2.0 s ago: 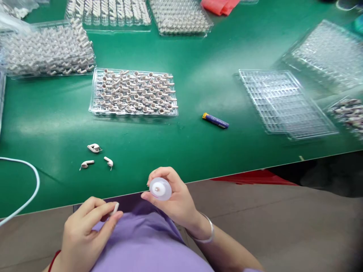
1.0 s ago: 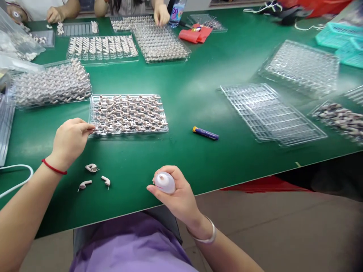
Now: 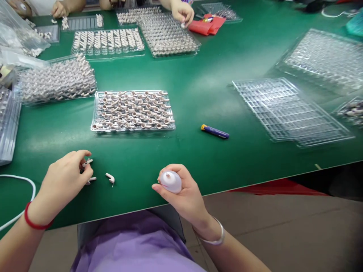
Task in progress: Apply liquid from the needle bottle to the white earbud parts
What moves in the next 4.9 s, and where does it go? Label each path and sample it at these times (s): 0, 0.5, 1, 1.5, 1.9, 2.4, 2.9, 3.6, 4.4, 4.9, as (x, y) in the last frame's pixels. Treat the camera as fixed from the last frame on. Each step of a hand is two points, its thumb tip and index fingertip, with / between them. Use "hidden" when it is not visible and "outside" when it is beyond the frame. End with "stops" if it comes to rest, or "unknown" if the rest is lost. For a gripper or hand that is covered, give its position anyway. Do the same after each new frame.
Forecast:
translucent needle bottle: (171, 181) (170, 182) (168, 181) (135, 205) (135, 212) (137, 212) (136, 207) (142, 215) (142, 215) (132, 231)
white earbud part: (88, 162) (82, 160) (77, 164) (114, 215) (119, 223) (121, 224) (118, 219) (106, 202) (106, 202) (110, 223)
left hand: (87, 165)/(90, 160) (81, 163)/(84, 159) (77, 168)/(81, 163) (111, 218)/(118, 213) (115, 222)/(124, 219) (116, 225)/(125, 221) (113, 219)/(121, 214) (108, 206)/(110, 200) (108, 206)/(110, 200) (112, 228)/(120, 216)
right hand: (152, 185)/(163, 176) (153, 186)/(163, 177) (152, 186)/(162, 176) (124, 224)/(126, 194) (124, 231)/(125, 203) (125, 233)/(129, 206) (126, 229)/(131, 199) (140, 225)/(135, 203) (140, 225)/(136, 202) (128, 229)/(124, 213)

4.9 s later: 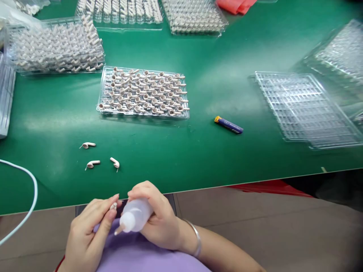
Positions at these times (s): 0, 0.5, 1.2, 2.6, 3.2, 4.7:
translucent needle bottle: (136, 215) (132, 223) (130, 222) (178, 164) (180, 164) (144, 191)
white earbud part: (114, 206) (118, 207) (118, 205) (99, 98) (100, 94) hidden
white earbud part: (88, 144) (88, 144) (88, 144) (88, 144) (88, 144) (126, 199)
left hand: (114, 211)/(122, 200) (122, 210)/(129, 225) (123, 206)/(127, 221) (102, 100)/(104, 99) (101, 93)/(102, 94) (119, 198)/(131, 196)
right hand: (131, 213)/(129, 197) (135, 209)/(127, 207) (133, 208)/(127, 207) (167, 171)/(174, 156) (168, 171)/(174, 157) (130, 203)/(135, 183)

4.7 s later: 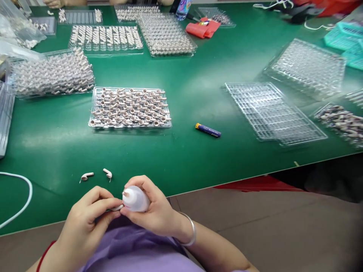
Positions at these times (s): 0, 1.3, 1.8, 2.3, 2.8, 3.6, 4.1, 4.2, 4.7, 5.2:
translucent needle bottle: (136, 199) (141, 203) (142, 207) (142, 207) (148, 205) (125, 231) (125, 231) (125, 231) (131, 230) (164, 178)
white earbud part: (118, 207) (105, 199) (106, 198) (107, 198) (107, 199) (115, 217) (115, 216) (115, 216) (115, 217) (108, 201)
left hand: (113, 208)/(124, 205) (105, 203)/(107, 196) (107, 202)/(109, 195) (107, 202)/(110, 196) (106, 203)/(110, 196) (117, 222)/(126, 220) (119, 220)/(125, 218) (118, 219)/(125, 218) (118, 221)/(123, 222) (107, 203)/(111, 198)
right hand: (124, 212)/(127, 192) (137, 215)/(137, 195) (138, 216)/(137, 196) (138, 216)/(136, 196) (142, 216)/(142, 193) (128, 219)/(120, 218) (128, 219)/(121, 217) (128, 219)/(121, 217) (129, 219)/(126, 215) (152, 191)/(154, 173)

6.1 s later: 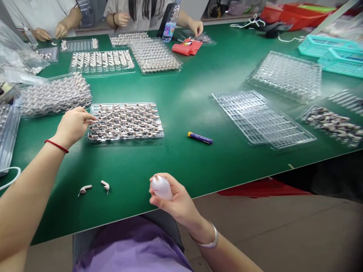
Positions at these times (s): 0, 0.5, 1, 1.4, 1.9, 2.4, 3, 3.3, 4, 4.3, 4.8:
translucent needle bottle: (161, 187) (161, 189) (148, 198) (133, 209) (138, 211) (138, 209) (140, 215) (140, 215) (145, 209) (132, 235) (124, 247)
white earbud part: (105, 185) (106, 183) (111, 202) (119, 221) (120, 224) (121, 220) (108, 204) (108, 204) (108, 207) (113, 230) (114, 228)
left hand: (92, 118)/(94, 121) (113, 183)/(105, 184) (113, 206)/(116, 205) (121, 223)/(128, 224) (122, 227)/(132, 226) (119, 223)/(127, 219) (108, 211)/(108, 202) (107, 212)/(108, 203) (105, 215)/(110, 206) (115, 237)/(121, 231) (115, 232)/(123, 236)
right hand: (149, 201)/(151, 184) (148, 201)/(151, 184) (138, 209)/(139, 190) (123, 226)/(123, 203) (125, 231)/(128, 205) (126, 229)/(129, 200) (138, 224)/(135, 204) (139, 224)/(134, 203) (142, 220)/(140, 196) (128, 231)/(122, 218) (126, 233)/(119, 230)

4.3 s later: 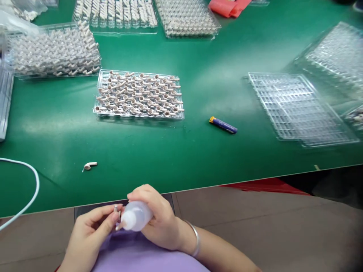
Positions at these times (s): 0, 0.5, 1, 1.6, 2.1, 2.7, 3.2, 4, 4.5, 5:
translucent needle bottle: (137, 215) (126, 224) (125, 223) (126, 220) (160, 192) (168, 173) (170, 171) (166, 172) (138, 195) (141, 195)
white earbud part: (116, 209) (116, 205) (115, 205) (116, 205) (118, 211) (96, 79) (100, 78) hidden hidden hidden
white earbud part: (90, 165) (90, 165) (90, 165) (90, 165) (90, 165) (90, 165) (90, 165) (88, 174) (119, 202) (122, 202)
left hand: (118, 214)/(123, 208) (117, 209)/(123, 212) (118, 209)/(122, 210) (119, 210)/(122, 214) (120, 216)/(122, 215) (95, 83)/(101, 83) (99, 77)/(99, 82) (92, 174)/(93, 173) (117, 202)/(124, 204) (119, 202)/(128, 202)
right hand: (132, 210)/(128, 199) (129, 211)/(122, 208) (129, 211)/(121, 209) (129, 210)/(124, 207) (143, 197)/(152, 183) (149, 176)/(159, 167) (150, 174)/(160, 165) (147, 178)/(155, 168) (122, 209)/(126, 192) (124, 212)/(131, 190)

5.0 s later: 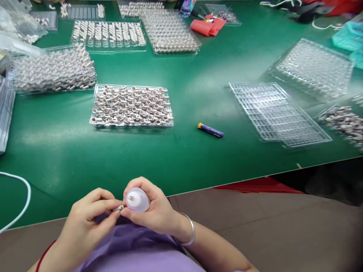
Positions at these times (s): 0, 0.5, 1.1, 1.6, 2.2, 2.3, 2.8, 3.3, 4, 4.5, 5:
translucent needle bottle: (137, 200) (142, 195) (139, 206) (137, 205) (138, 205) (138, 205) (144, 206) (126, 234) (125, 234) stops
white earbud part: (119, 208) (105, 195) (103, 191) (103, 191) (103, 191) (103, 191) (105, 210) (110, 216) (112, 213) stops
left hand: (117, 209)/(125, 208) (106, 198)/(111, 197) (101, 196)/(104, 190) (102, 195)/(104, 189) (102, 196)/(104, 189) (102, 196)/(103, 190) (105, 215)/(110, 207) (117, 219)/(121, 225) (120, 215)/(123, 220) (120, 214)/(122, 220) (120, 213)/(122, 217)
right hand: (122, 217)/(128, 196) (136, 209)/(140, 185) (136, 215)/(134, 194) (134, 214)/(132, 194) (134, 213)/(132, 193) (134, 213)/(131, 193) (135, 215)/(134, 191) (127, 218)/(121, 219) (126, 217)/(120, 219) stops

